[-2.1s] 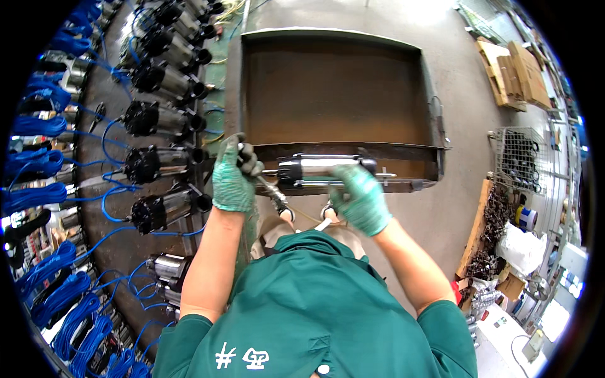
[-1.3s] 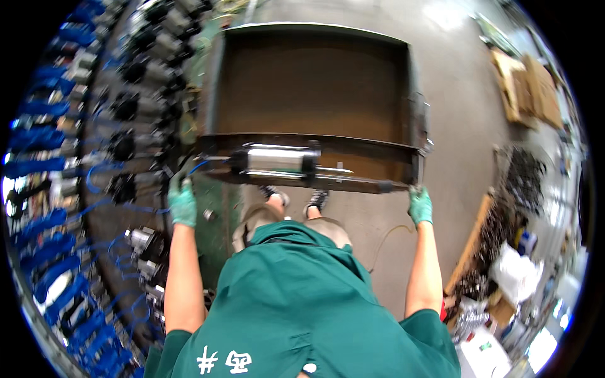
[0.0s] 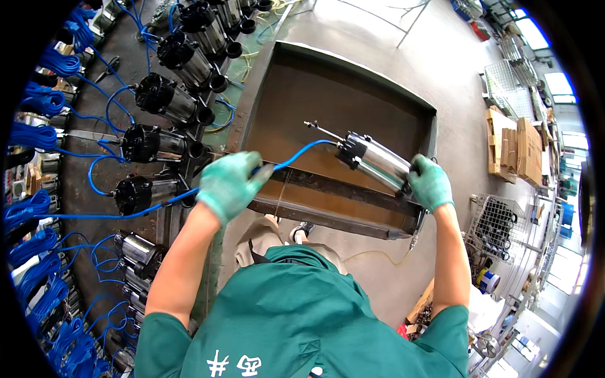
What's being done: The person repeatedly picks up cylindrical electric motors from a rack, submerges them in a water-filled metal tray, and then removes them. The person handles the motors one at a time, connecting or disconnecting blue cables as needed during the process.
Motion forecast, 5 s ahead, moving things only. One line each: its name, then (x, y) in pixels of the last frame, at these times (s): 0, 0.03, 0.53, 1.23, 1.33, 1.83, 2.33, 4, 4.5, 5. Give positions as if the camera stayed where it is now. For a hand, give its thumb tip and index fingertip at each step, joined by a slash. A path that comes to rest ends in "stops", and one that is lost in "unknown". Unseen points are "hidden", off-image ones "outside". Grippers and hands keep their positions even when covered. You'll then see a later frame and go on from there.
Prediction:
steel cylindrical motor with black ends: (376, 163) (374, 159) (342, 143) (331, 142) stops
blue power cable: (269, 169) (270, 163) (232, 146) (235, 147) (235, 147) (237, 148) (234, 150) stops
left hand: (267, 170)/(253, 170) (277, 162)/(260, 164) (280, 136)/(271, 143) (276, 139)/(266, 147) (275, 137)/(265, 146) (270, 133)/(260, 141) stops
right hand: (412, 172)/(413, 169) (410, 168)/(411, 164) (366, 144)/(371, 135) (380, 156)/(383, 150) (397, 169)/(400, 165) (405, 176)/(407, 182) stops

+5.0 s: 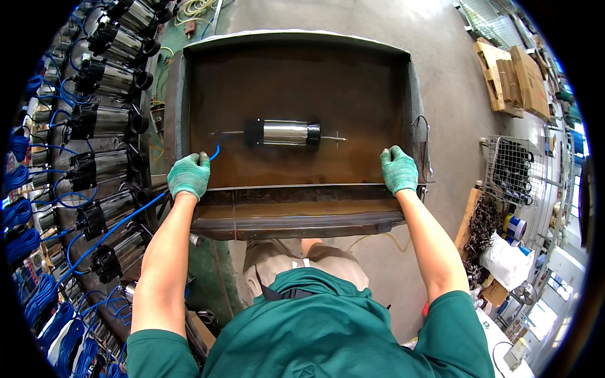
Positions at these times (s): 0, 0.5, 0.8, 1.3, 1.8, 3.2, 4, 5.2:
steel cylindrical motor with black ends: (284, 132) (284, 132) (284, 132) (284, 132) (284, 132) (290, 136) (292, 136) (251, 215)
blue power cable: (165, 193) (165, 193) (164, 193) (162, 193) (156, 191) (157, 171) stops

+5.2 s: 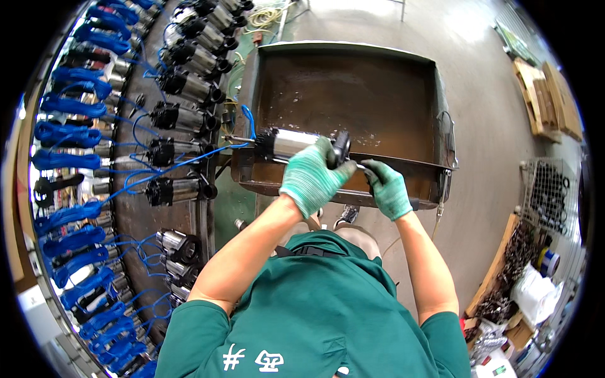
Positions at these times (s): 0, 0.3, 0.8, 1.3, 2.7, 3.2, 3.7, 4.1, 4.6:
steel cylindrical motor with black ends: (298, 146) (305, 176) (314, 175) (322, 179) stops
metal T-handle socket wrench: (239, 139) (239, 139) (239, 139) (256, 174) (244, 175) stops
left hand: (353, 168)/(328, 164) (362, 190)/(342, 184) (344, 192)/(336, 181) (262, 171)/(262, 165) (257, 183)/(260, 172) (256, 183)/(256, 169) (258, 181)/(258, 167) (259, 161)/(265, 173) (257, 168)/(262, 170)
right hand: (368, 172)/(365, 164) (373, 187)/(369, 181) (377, 193)/(373, 186) (350, 183)/(353, 170) (351, 185)/(349, 175) unknown

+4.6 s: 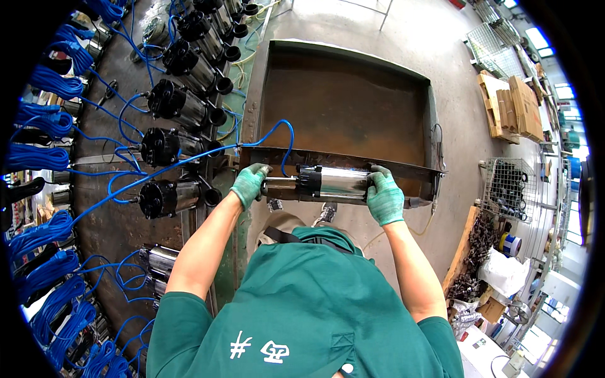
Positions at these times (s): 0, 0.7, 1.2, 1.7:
metal T-handle socket wrench: (275, 179) (257, 165) hidden hidden
left hand: (267, 170)/(270, 172) (239, 158)/(243, 173) (290, 184)/(282, 165) (306, 200)/(300, 170)
right hand: (372, 187)/(371, 177) (372, 186)/(371, 177) (371, 181)/(372, 170) (379, 197)/(380, 194)

